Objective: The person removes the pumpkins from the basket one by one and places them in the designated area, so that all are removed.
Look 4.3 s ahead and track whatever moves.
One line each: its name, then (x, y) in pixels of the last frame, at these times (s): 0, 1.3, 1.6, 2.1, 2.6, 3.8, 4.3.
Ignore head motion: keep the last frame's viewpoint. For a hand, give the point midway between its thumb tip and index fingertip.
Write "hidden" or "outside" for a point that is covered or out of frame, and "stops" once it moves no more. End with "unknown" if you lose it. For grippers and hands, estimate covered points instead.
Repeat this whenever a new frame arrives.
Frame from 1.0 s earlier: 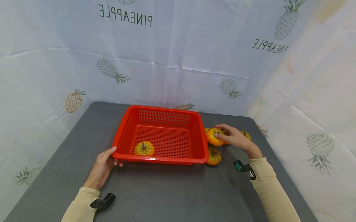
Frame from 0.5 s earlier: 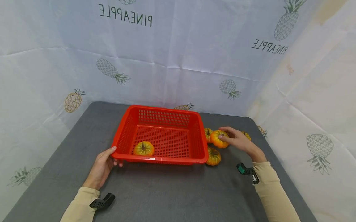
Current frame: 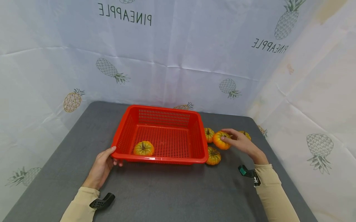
small orange pumpkin: (222, 141) (225, 146) (225, 146) (226, 149) (228, 150) stops
right hand: (223, 136) (227, 141) (227, 142) (228, 144) (230, 146) stops

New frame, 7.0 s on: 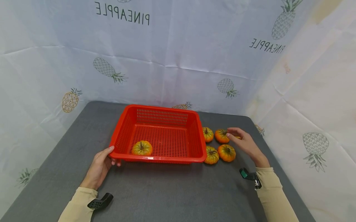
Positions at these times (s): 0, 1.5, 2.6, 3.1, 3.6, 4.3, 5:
right hand: (229, 133) (204, 116) (170, 114) (158, 117) (145, 123) (136, 133) (134, 144)

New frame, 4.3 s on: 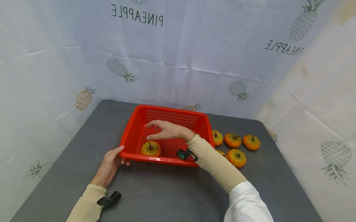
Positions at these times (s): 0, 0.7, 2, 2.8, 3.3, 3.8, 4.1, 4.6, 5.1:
small orange pumpkin: (151, 150) (151, 149) (154, 142) (164, 136) (172, 133) (183, 132) (189, 131) (198, 129) (209, 127)
right hand: (146, 134) (143, 144) (148, 138) (160, 133) (168, 129) (180, 127) (186, 126) (195, 124) (207, 122)

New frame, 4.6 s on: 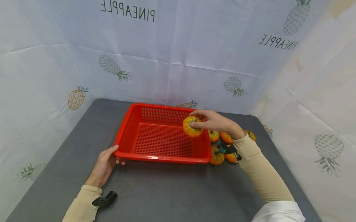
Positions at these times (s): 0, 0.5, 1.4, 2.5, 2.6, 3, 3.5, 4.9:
small orange pumpkin: (193, 126) (204, 124) (221, 125) (238, 130) (239, 130) (245, 133) (250, 138) (253, 149)
right hand: (190, 121) (202, 118) (221, 119) (239, 124) (241, 125) (246, 128) (253, 133) (255, 145)

